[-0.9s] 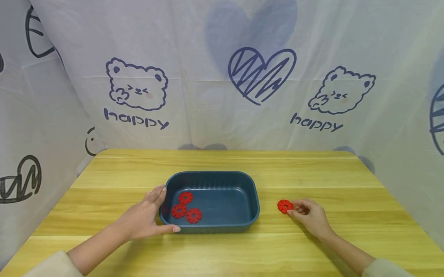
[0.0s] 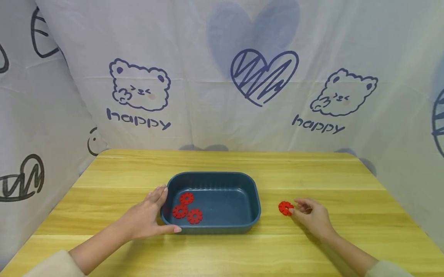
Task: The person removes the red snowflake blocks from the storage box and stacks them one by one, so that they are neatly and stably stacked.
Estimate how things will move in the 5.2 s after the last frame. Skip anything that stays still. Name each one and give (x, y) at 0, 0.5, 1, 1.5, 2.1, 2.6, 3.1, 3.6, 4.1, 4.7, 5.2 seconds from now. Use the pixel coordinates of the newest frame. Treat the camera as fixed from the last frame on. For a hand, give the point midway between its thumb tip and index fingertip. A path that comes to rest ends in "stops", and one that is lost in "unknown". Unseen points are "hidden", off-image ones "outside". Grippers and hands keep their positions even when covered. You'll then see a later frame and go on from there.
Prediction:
red snowflake block: (195, 216) (195, 216) (195, 216) (195, 216) (195, 216) (195, 216) (195, 217) (196, 217) (197, 213) (205, 203) (221, 197)
right hand: (286, 201) (266, 182) (236, 181) (210, 189) (197, 205) (198, 211) (198, 212) (199, 212) (200, 207) (208, 200) (223, 194)

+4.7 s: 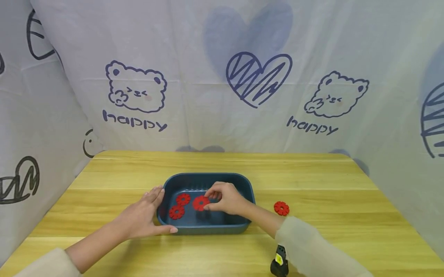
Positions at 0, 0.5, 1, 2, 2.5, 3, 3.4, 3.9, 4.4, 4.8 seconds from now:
red snowflake block: (201, 203) (217, 197) (237, 195) (274, 199) (281, 205) stops
right hand: (204, 200) (219, 194) (238, 194) (272, 198) (280, 203) (281, 205) (281, 205) (281, 205) (273, 191) (249, 184)

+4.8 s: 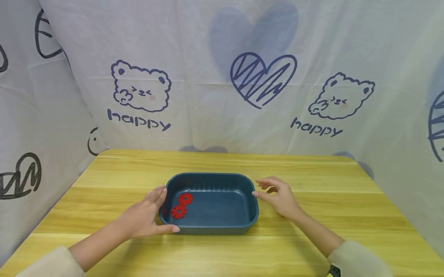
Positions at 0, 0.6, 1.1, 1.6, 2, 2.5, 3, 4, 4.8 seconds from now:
red snowflake block: (186, 199) (186, 199) (186, 199) (186, 199) (186, 199) (185, 199) (187, 199) (199, 189) (221, 191)
right hand: (252, 184) (223, 177) (200, 180) (189, 183) (189, 191) (189, 196) (190, 196) (202, 188) (222, 191)

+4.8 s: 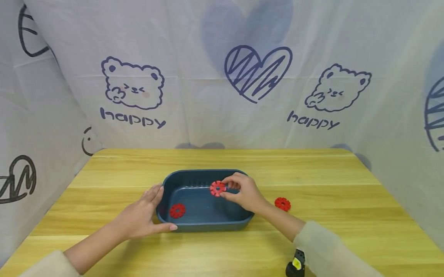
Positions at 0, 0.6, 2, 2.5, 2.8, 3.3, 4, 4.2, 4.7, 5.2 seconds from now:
red snowflake block: (218, 189) (238, 191) (282, 200) (282, 202) stops
right hand: (219, 188) (239, 190) (281, 200) (282, 201) (282, 202) (282, 202) (274, 177) (261, 175) (230, 174) (200, 181)

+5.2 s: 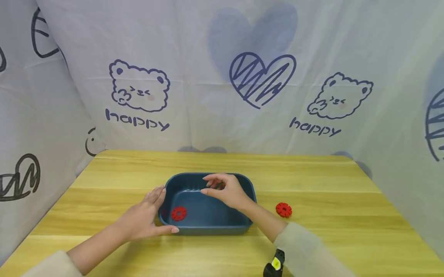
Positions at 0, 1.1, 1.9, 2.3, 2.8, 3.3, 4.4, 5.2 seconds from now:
red snowflake block: (179, 214) (178, 213) (184, 206) (191, 200) (204, 196) (219, 196) (263, 192) (283, 204)
right hand: (203, 184) (181, 208) (185, 203) (192, 197) (205, 194) (219, 194) (260, 191) (280, 202)

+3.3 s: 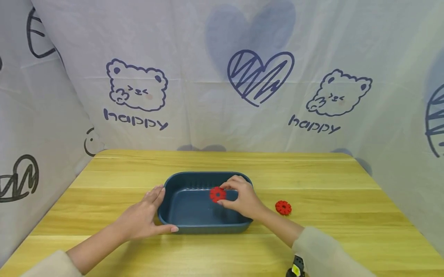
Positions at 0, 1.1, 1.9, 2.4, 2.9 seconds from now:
red snowflake block: (218, 195) (262, 190) (282, 202) (284, 205) (284, 205)
right hand: (218, 193) (259, 189) (279, 200) stops

